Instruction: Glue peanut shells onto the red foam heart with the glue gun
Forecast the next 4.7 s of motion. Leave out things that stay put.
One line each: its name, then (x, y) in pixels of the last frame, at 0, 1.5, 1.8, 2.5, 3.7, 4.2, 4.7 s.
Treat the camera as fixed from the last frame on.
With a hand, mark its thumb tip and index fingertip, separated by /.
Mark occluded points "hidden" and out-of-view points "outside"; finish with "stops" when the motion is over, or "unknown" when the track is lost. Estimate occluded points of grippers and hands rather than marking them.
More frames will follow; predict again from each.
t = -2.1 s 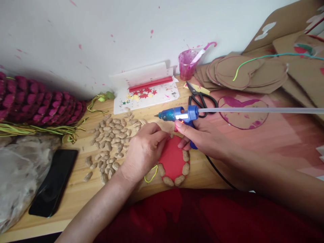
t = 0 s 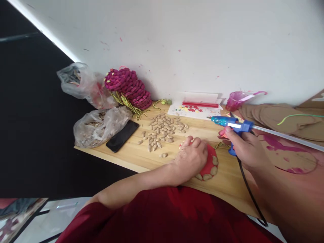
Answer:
blue hot glue gun: (234, 126) (231, 125) (233, 125) (235, 125) (238, 122) (239, 123) (242, 122)
left hand: (202, 154)/(202, 151) (203, 153)/(202, 152) (204, 153)/(202, 152) (205, 153)/(202, 152) (163, 150)/(164, 150) (156, 149)/(160, 146) (158, 152)/(160, 151)

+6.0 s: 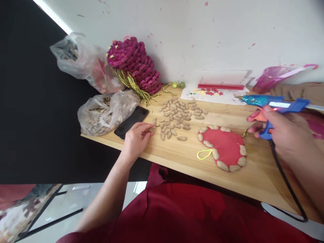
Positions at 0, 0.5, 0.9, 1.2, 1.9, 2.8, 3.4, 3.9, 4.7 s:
left hand: (151, 133)/(154, 126) (152, 133)/(154, 127) (165, 137)/(162, 136) (155, 130)/(156, 132) (161, 133)/(164, 132) (160, 133)/(160, 133) (250, 134)/(244, 137) (246, 136)/(242, 140) (248, 136)/(244, 141)

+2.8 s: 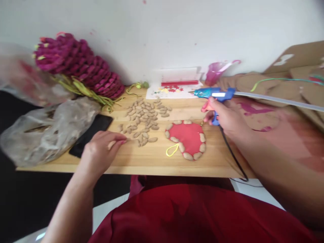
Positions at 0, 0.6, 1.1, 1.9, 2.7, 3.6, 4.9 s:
left hand: (125, 139)/(126, 140) (206, 122)/(202, 125) (204, 125)/(203, 129) (205, 124)/(204, 129) (162, 126)/(166, 127) (157, 144)/(154, 147) (129, 135)/(128, 137)

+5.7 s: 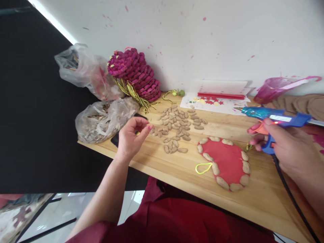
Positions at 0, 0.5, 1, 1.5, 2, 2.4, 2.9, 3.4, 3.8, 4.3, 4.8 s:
peanut shell: hidden hidden hidden hidden hidden hidden hidden (157, 135) (151, 132) (160, 135) (155, 132)
left hand: (150, 126)/(147, 125) (155, 128)/(150, 135) (159, 129)/(160, 128) (153, 123)/(151, 130) (158, 126)/(163, 124) (159, 125)/(158, 133) (163, 131)/(165, 130) (166, 132)/(167, 131) (161, 128)/(158, 132) (167, 133)/(169, 133) (162, 131)/(165, 130)

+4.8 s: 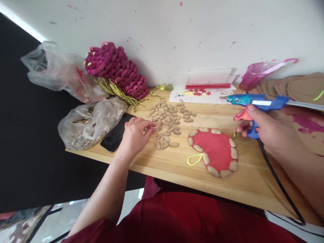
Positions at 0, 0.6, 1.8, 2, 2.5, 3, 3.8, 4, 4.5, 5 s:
peanut shell: (145, 130) (151, 130) (228, 135) (228, 136) (229, 135) (229, 137) (228, 138) (228, 138) hidden hidden
left hand: (152, 128)/(155, 127) (155, 128)/(157, 128) (225, 131)/(225, 134) (224, 132)/(223, 135) (221, 128)/(224, 129) (226, 133)/(226, 136) (227, 133)/(228, 136) (227, 134)/(227, 136) (234, 140)/(239, 144) (236, 139)/(243, 143)

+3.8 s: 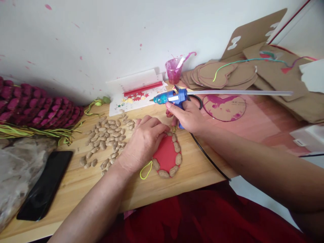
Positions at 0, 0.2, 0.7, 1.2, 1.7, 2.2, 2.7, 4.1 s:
blue hot glue gun: (172, 99) (172, 98) (172, 99) (172, 99) (172, 98) (171, 99) (172, 99) (165, 109)
red foam heart with peanut shell border: (165, 153) (165, 153) (165, 153) (165, 153) (165, 153) (165, 153) (165, 153) (158, 155)
left hand: (165, 131)/(168, 132) (166, 132)/(168, 133) (172, 135)/(179, 136) (172, 134)/(180, 135) (176, 133)/(179, 132) (130, 156)/(133, 155) (125, 151)/(129, 150) (142, 190)/(149, 180)
right hand: (163, 102)/(168, 112) (163, 101)/(167, 113) (164, 103)/(168, 113) (164, 102)/(169, 113) (165, 102)/(169, 114) (163, 102)/(168, 112) (164, 103)/(168, 112) (157, 119)/(166, 120)

